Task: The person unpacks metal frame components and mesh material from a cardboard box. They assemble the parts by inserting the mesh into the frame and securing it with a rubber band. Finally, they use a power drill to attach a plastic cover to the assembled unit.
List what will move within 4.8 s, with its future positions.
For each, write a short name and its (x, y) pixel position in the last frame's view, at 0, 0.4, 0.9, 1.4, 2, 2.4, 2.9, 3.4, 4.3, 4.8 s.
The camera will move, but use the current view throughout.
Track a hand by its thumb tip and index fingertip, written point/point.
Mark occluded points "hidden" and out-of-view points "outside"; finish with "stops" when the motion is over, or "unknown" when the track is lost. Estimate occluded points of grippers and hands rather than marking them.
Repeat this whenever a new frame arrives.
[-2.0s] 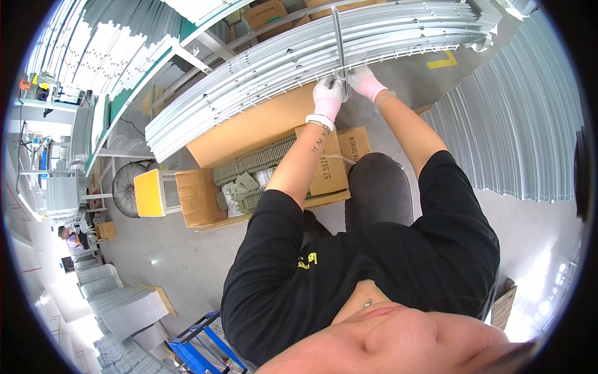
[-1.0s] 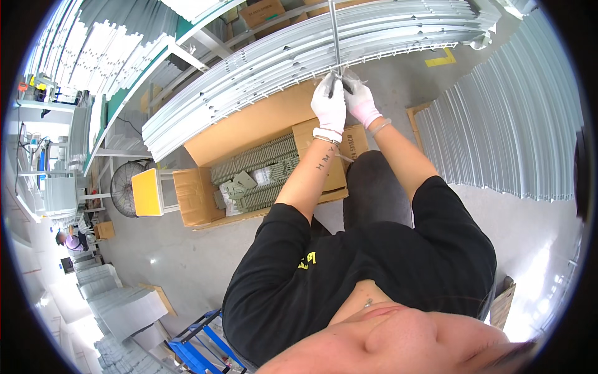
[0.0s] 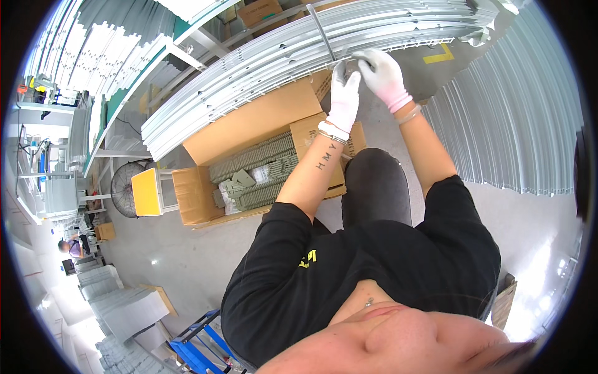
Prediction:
short gray metal bar: (323, 36) (322, 37) (319, 38) (325, 37) (324, 35) (323, 36) (321, 36) (325, 36) (323, 38) (335, 45)
left hand: (354, 75)/(346, 60) (350, 73)/(344, 60) (365, 83)/(343, 64) (369, 88)/(348, 65) (363, 81)/(345, 63) (358, 82)/(355, 70) (358, 86)/(358, 80) (356, 82)/(356, 72) (352, 85)/(354, 74) (338, 106)/(339, 98)
right hand: (362, 63)/(357, 57) (348, 67)/(344, 61) (341, 65)/(342, 62) (343, 69)/(342, 66) (348, 68)/(345, 62) (346, 69)/(345, 59) (345, 67)/(344, 58) (366, 59)/(365, 50) (347, 67)/(354, 68) (347, 73)/(346, 69)

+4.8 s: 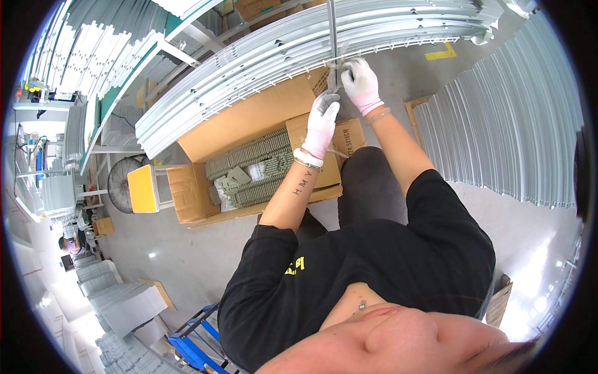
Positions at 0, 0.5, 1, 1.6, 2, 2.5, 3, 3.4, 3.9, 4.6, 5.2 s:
left hand: (336, 104)/(337, 96) (338, 105)/(340, 98) (301, 143)/(304, 132) (282, 276)/(286, 268) (202, 343)/(209, 339) (166, 333)/(173, 333) (113, 268)/(119, 268) (105, 203)/(110, 202) (95, 118)/(101, 116) (101, 157)/(98, 150) (110, 160)/(111, 155)
right hand: (345, 70)/(345, 66) (349, 78)/(345, 75) (382, 104)/(376, 101) (374, 248)/(374, 240) (266, 329)/(274, 318) (163, 271)/(169, 265) (135, 242)/(146, 239) (115, 206)/(123, 199) (106, 102)/(116, 91) (162, 135)/(171, 142) (180, 127)/(190, 134)

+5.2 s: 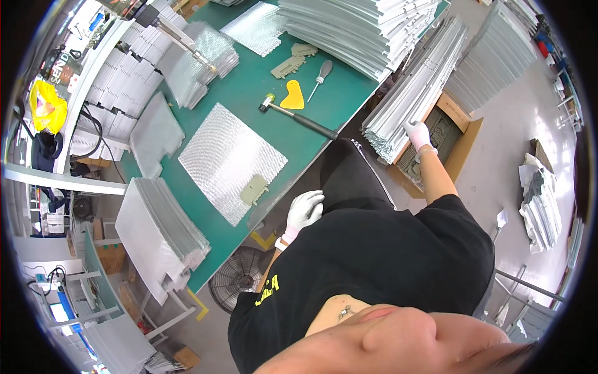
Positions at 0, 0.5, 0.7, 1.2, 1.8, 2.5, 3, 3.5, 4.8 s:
foldable aluminum frame strip: (425, 101) (323, 147) (294, 228) (314, 180) (321, 177) (319, 180) (320, 180) (319, 176) (320, 193)
silver mesh sheet with plastic latch: (233, 163) (233, 163) (233, 163) (233, 163) (224, 158) (223, 154) (222, 153) (220, 167) (217, 171)
left hand: (321, 206)/(322, 197) (238, 218)/(246, 197) (168, 295)/(179, 278) (242, 235)/(232, 233) (264, 165)/(276, 153) (266, 148)/(271, 144) (266, 145)/(269, 142) (264, 147)/(271, 143) (226, 248)/(212, 234)
right hand: (404, 122)/(406, 128) (371, 125)/(364, 130) (451, 78)/(441, 77) (263, 100)/(261, 110) (306, 168)/(295, 146) (294, 161)/(281, 146) (301, 167)/(287, 150) (280, 153)/(271, 141) (284, 152)/(276, 141)

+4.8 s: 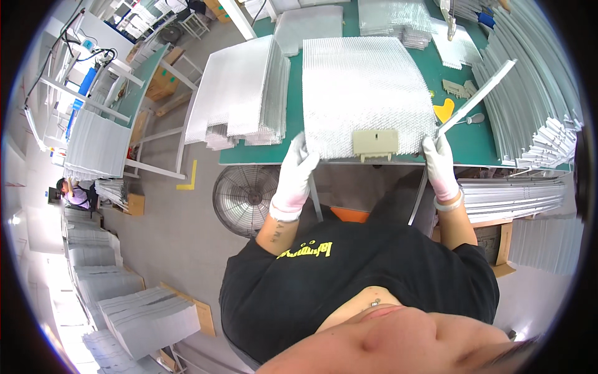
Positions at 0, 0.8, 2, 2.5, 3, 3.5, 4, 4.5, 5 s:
foldable aluminum frame strip: (421, 187) (371, 140) (369, 135) (368, 130) (370, 132) (372, 133) (374, 131) (369, 133) (369, 126)
silver mesh sheet with plastic latch: (366, 95) outside (349, 1) (342, 2) (336, 0) outside outside (347, 20) (353, 24)
left hand: (314, 151)/(311, 131) (309, 68)/(305, 58) (298, 63)/(286, 53) (303, 74)/(295, 66) (301, 77)/(293, 64) (294, 65)/(290, 51) (291, 72)/(289, 59) (308, 83)/(299, 68) (304, 64)/(298, 55)
right hand: (423, 137)/(421, 124) (430, 61)/(436, 53) (430, 55)/(434, 50) (435, 64)/(431, 53) (432, 62)/(431, 50) (437, 63)/(438, 55) (425, 66)/(426, 63) (416, 91)/(413, 72) (427, 53)/(430, 58)

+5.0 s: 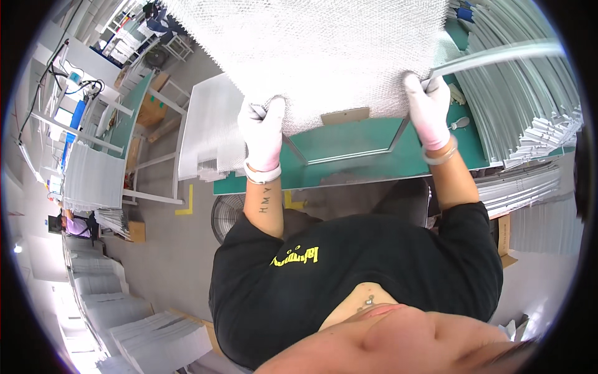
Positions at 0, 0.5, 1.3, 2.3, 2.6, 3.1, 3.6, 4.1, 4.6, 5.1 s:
foldable aluminum frame strip: (349, 155) (345, 154) (348, 155) (346, 148) (350, 153) (346, 151) (347, 149) (347, 147) (351, 150) (351, 135)
silver mesh sheet with plastic latch: (327, 51) (335, 72) (331, 59) (334, 83) (344, 102) (342, 111) (369, 208) (367, 207) (371, 211) (355, 125)
left hand: (281, 100)/(275, 92) (291, 124)/(284, 112) (262, 95)/(257, 87) (285, 122)/(279, 110) (305, 133)/(298, 119) (268, 112)/(262, 96) (322, 194)/(334, 176) (308, 162)/(316, 154) (379, 156)/(383, 149) (291, 150)/(285, 144)
right hand: (404, 73)/(409, 77) (412, 92)/(410, 83) (410, 75)/(410, 71) (405, 98)/(404, 80) (395, 117)/(395, 102) (415, 72)/(406, 61) (458, 241)/(448, 212) (457, 241)/(443, 212) (452, 235)/(446, 207) (425, 114)/(419, 103)

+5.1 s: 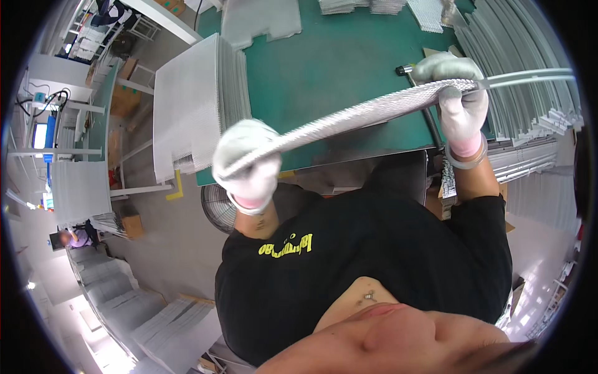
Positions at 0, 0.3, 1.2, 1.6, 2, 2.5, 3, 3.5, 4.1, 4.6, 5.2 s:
foldable aluminum frame strip: (355, 128) (340, 126) (332, 123) (335, 128) (340, 131) (341, 133) (340, 131) (356, 147) (362, 110) (372, 90) (372, 91)
silver mesh sheet with plastic latch: (360, 114) (367, 166) (347, 141) (333, 88) (330, 88) (330, 73) (319, 69) (295, 109) (355, 168) (370, 154) (375, 160)
yellow plastic scraper: (428, 86) (428, 86) (428, 86) (428, 86) (428, 86) (428, 86) (428, 77) (425, 91) (303, 83) (430, 96) (399, 98)
left hand: (276, 151)/(267, 144) (298, 216)/(303, 212) (282, 176)/(278, 157) (251, 98)/(244, 86) (269, 123)/(250, 97) (279, 99)/(271, 87) (293, 117)/(286, 107) (291, 180)/(290, 175) (358, 188)/(359, 172) (315, 186)/(293, 163) (331, 186)/(340, 181)
right hand: (450, 101)/(440, 83) (470, 166)/(453, 146) (445, 123)/(436, 103) (417, 54)/(419, 48) (412, 45)/(414, 49) (440, 85)/(433, 70) (437, 90)/(438, 76) (404, 87)/(401, 78) (305, 90)/(304, 88) (434, 102)/(433, 87) (408, 109)/(409, 105)

